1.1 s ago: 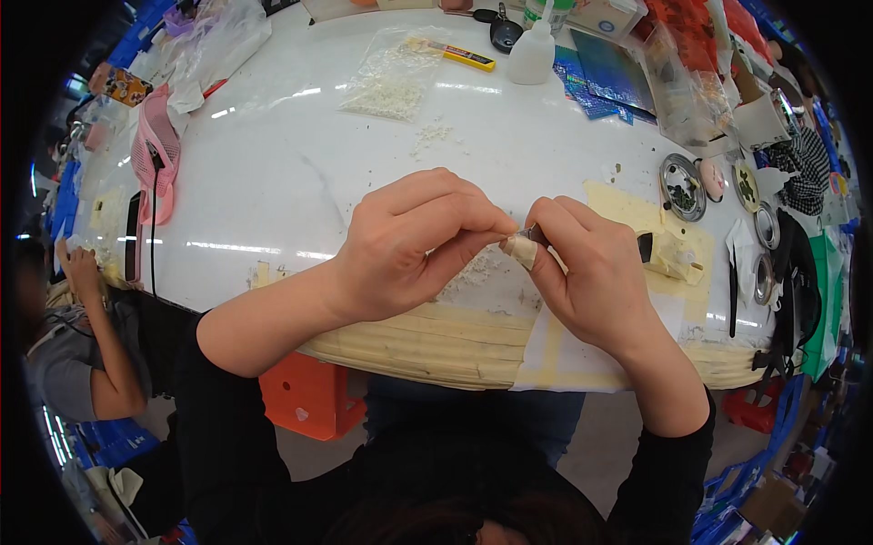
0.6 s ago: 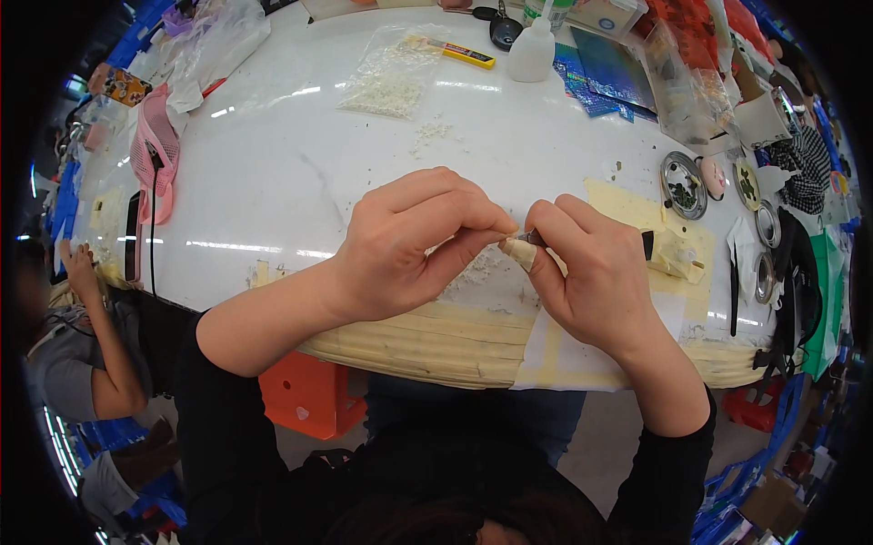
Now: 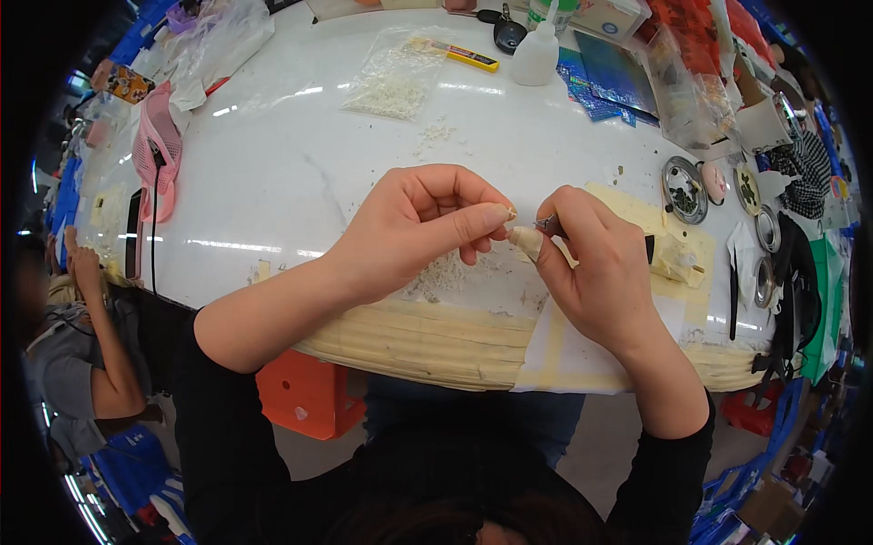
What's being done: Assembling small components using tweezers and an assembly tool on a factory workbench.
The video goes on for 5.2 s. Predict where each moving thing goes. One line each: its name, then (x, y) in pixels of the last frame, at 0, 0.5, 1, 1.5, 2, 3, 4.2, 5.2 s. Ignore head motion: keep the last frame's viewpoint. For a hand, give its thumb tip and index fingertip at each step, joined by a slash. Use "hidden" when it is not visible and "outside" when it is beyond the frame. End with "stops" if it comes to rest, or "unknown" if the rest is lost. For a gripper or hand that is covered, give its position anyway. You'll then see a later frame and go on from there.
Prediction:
small metal blade tool: (546, 225) (565, 250) (581, 240) (571, 264) (544, 214) (539, 231) (536, 234) (527, 227)
tiny white component: (511, 213) (512, 214) (527, 210) (504, 199) (507, 193) (518, 229) (516, 229) (507, 232)
left hand: (497, 215)/(505, 217) (496, 208)/(502, 226) (498, 231)/(518, 216) (485, 211)/(505, 181) (488, 202)/(496, 197) (488, 232)/(507, 224) (489, 237)/(498, 230) (498, 243)/(492, 243)
right hand: (532, 237)/(550, 230) (551, 240)/(524, 200) (549, 236)/(540, 212) (548, 262)/(510, 192) (514, 261)/(522, 204) (516, 243)/(551, 233) (523, 243)/(548, 238) (518, 250)/(528, 226)

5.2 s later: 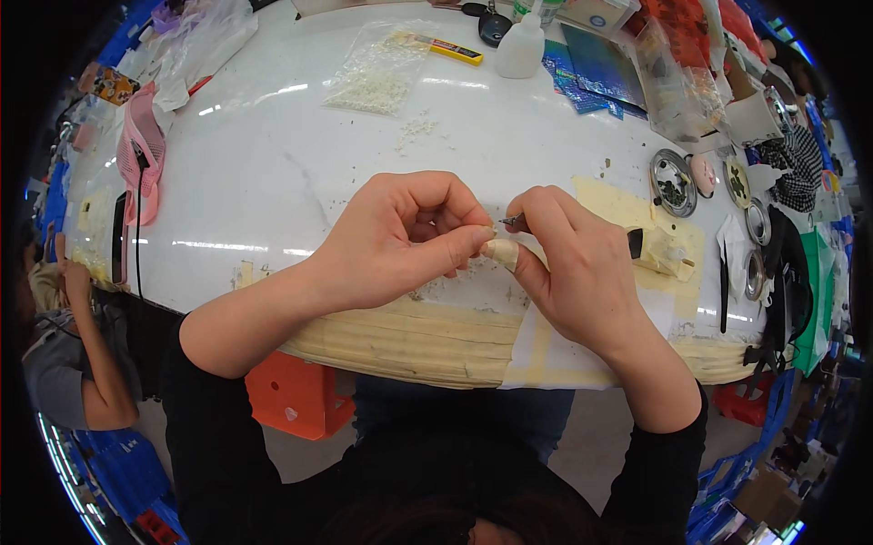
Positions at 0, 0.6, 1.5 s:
small metal blade tool: (514, 222) (550, 250) (519, 307)
tiny white component: (494, 228) (491, 215) (436, 126)
left hand: (484, 238)/(478, 239) (481, 217)/(476, 228) (424, 130)/(423, 127)
right hand: (506, 246)/(515, 221) (517, 255)/(527, 233) (556, 316)/(530, 283)

